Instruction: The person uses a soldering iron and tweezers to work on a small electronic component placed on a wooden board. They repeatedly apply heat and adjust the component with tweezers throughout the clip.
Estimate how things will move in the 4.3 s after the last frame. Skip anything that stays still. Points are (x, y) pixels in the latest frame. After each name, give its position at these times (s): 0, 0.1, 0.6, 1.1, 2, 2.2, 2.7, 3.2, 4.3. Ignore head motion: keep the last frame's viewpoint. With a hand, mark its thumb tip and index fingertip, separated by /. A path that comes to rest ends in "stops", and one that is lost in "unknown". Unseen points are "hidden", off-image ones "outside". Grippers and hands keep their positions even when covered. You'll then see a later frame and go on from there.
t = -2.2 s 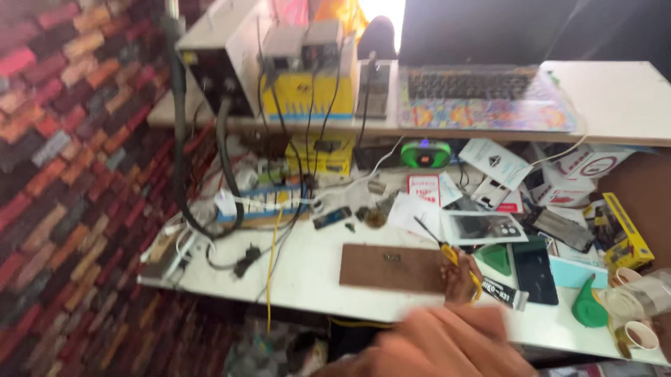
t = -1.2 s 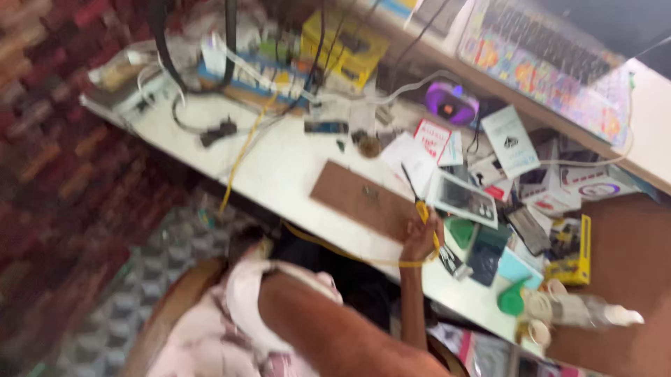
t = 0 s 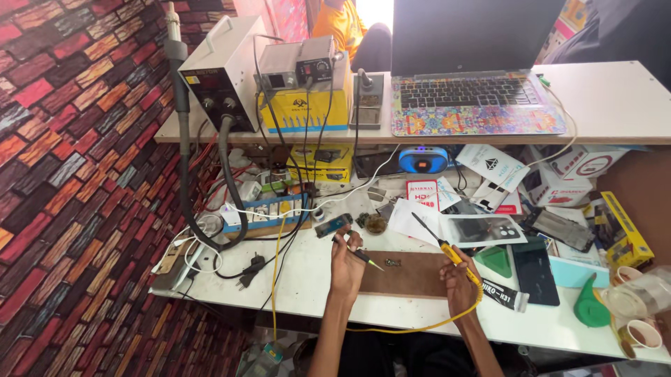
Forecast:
black and green tweezers: (362, 257) (362, 250) (355, 251) (348, 251) (379, 266) (371, 249) (373, 242) (365, 249) (368, 251)
left hand: (336, 233)/(351, 226) (332, 235)/(347, 227) (344, 231)/(357, 229) (330, 238)/(344, 239) (385, 268)/(381, 250) (381, 248)/(383, 242) (372, 235)/(382, 236) (357, 234)/(365, 226) (360, 235)/(362, 227)

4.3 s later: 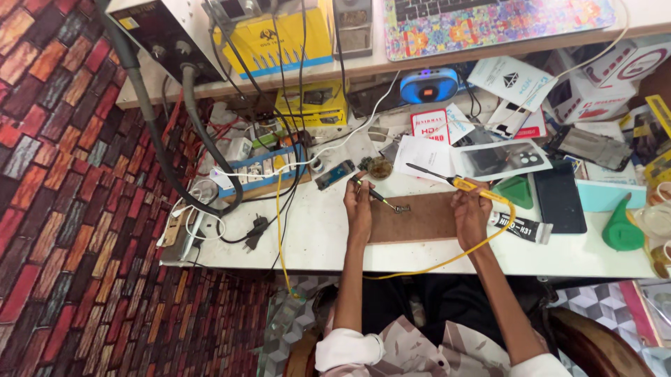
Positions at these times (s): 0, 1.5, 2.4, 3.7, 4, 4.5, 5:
yellow soldering iron: (461, 184) (463, 188) (461, 185) (469, 203) stops
left hand: (366, 180)/(367, 171) (358, 184)/(359, 174) (368, 182)/(371, 173) (360, 185)/(366, 177) (364, 185)/(371, 179) (365, 185)/(372, 180) (369, 186)/(375, 183)
right hand: (476, 185)/(466, 180) (485, 187)/(468, 185) (486, 181)/(467, 180) (493, 186)/(477, 197) (490, 185)/(476, 195) stops

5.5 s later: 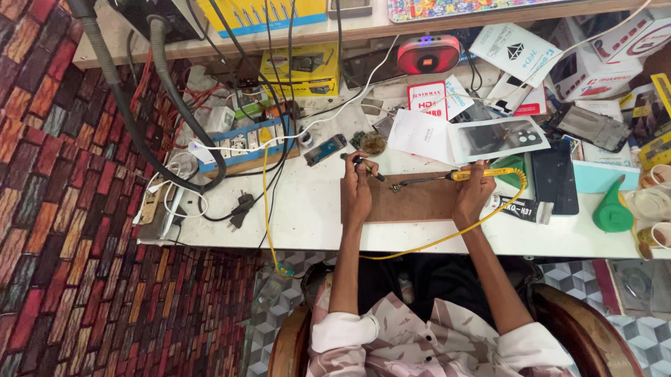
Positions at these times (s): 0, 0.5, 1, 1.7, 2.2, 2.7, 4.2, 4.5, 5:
yellow soldering iron: (458, 176) (456, 175) (456, 177) (430, 166) (419, 165) (415, 160) (440, 169) (460, 157) (471, 176)
left hand: (362, 160)/(369, 156) (361, 159)/(369, 156) (363, 159)/(370, 154) (363, 158)/(370, 151) (364, 157)/(371, 150) (363, 157)/(370, 149) (360, 155)/(369, 148) (350, 153)/(358, 145) (348, 154)/(357, 147)
right hand: (481, 162)/(464, 172) (477, 161)/(461, 171) (477, 164)/(461, 175) (418, 163)/(425, 167) (406, 166)/(417, 164) (405, 163)/(420, 157) (428, 161)/(433, 167) (475, 153)/(469, 159) (493, 166)/(484, 177)

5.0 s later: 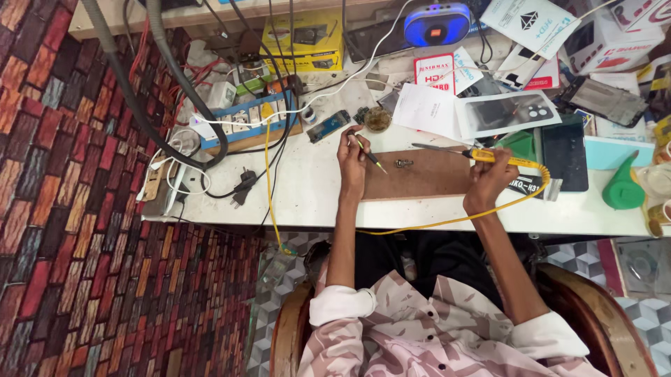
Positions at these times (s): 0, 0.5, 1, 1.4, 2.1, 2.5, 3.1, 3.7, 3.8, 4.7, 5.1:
yellow soldering iron: (477, 155) (468, 152) (456, 126) (419, 134) (414, 133) (415, 132) (462, 158) (465, 160) (462, 163) stops
right hand: (501, 145)/(491, 156) (490, 141)/(479, 152) (468, 127)/(464, 130) (420, 135)/(421, 135) (413, 137)/(416, 131) (413, 136)/(417, 130) (494, 146)/(473, 155) (495, 148)/(480, 159) (494, 150)/(478, 161) (493, 155)/(475, 166) (491, 151)/(475, 166)

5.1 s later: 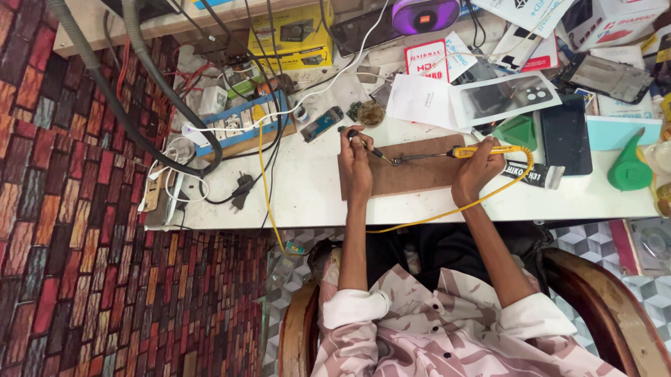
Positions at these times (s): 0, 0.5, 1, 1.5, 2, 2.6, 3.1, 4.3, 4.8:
yellow soldering iron: (460, 153) (461, 151) (464, 150) (465, 148) (461, 148) (431, 127) (425, 122) (431, 134) (425, 128)
left hand: (356, 134)/(365, 127) (358, 134)/(367, 128) (364, 136)/(373, 126) (370, 135)/(375, 123) (373, 133)/(377, 121) (370, 133)/(372, 121) (368, 131)/(369, 119) stops
right hand: (491, 137)/(476, 153) (491, 136)/(476, 150) (493, 136)/(478, 150) (495, 133)/(478, 148) (489, 130)/(477, 147) (424, 116)/(437, 126) (408, 131)/(423, 124) (416, 138)/(430, 132) (408, 136)/(426, 128)

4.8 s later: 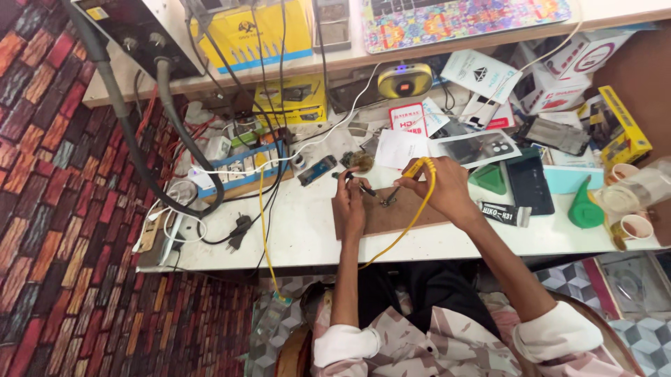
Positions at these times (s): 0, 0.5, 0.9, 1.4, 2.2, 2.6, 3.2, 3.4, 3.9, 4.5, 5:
yellow soldering iron: (409, 175) (409, 172) (407, 173) (407, 175) (450, 179) (452, 187) (451, 191) (450, 194) (453, 196) (443, 196) (441, 195)
left hand: (355, 178)/(357, 167) (357, 178)/(359, 170) (357, 178)/(359, 171) (358, 178)/(360, 169) (351, 179)/(357, 171) (344, 181)/(350, 173) (352, 182)/(361, 175) (345, 181)/(354, 173) (334, 182)/(341, 173) (346, 180)/(353, 173) (349, 180)/(355, 173)
right hand: (395, 182)/(410, 175) (395, 180)/(409, 174) (393, 181)/(407, 176) (394, 183)/(410, 179) (473, 163)/(460, 180) (481, 177)/(459, 186) (480, 182)/(458, 193) (479, 184)/(458, 195) (481, 178)/(467, 196) (469, 176)/(460, 195) (463, 175)/(458, 197)

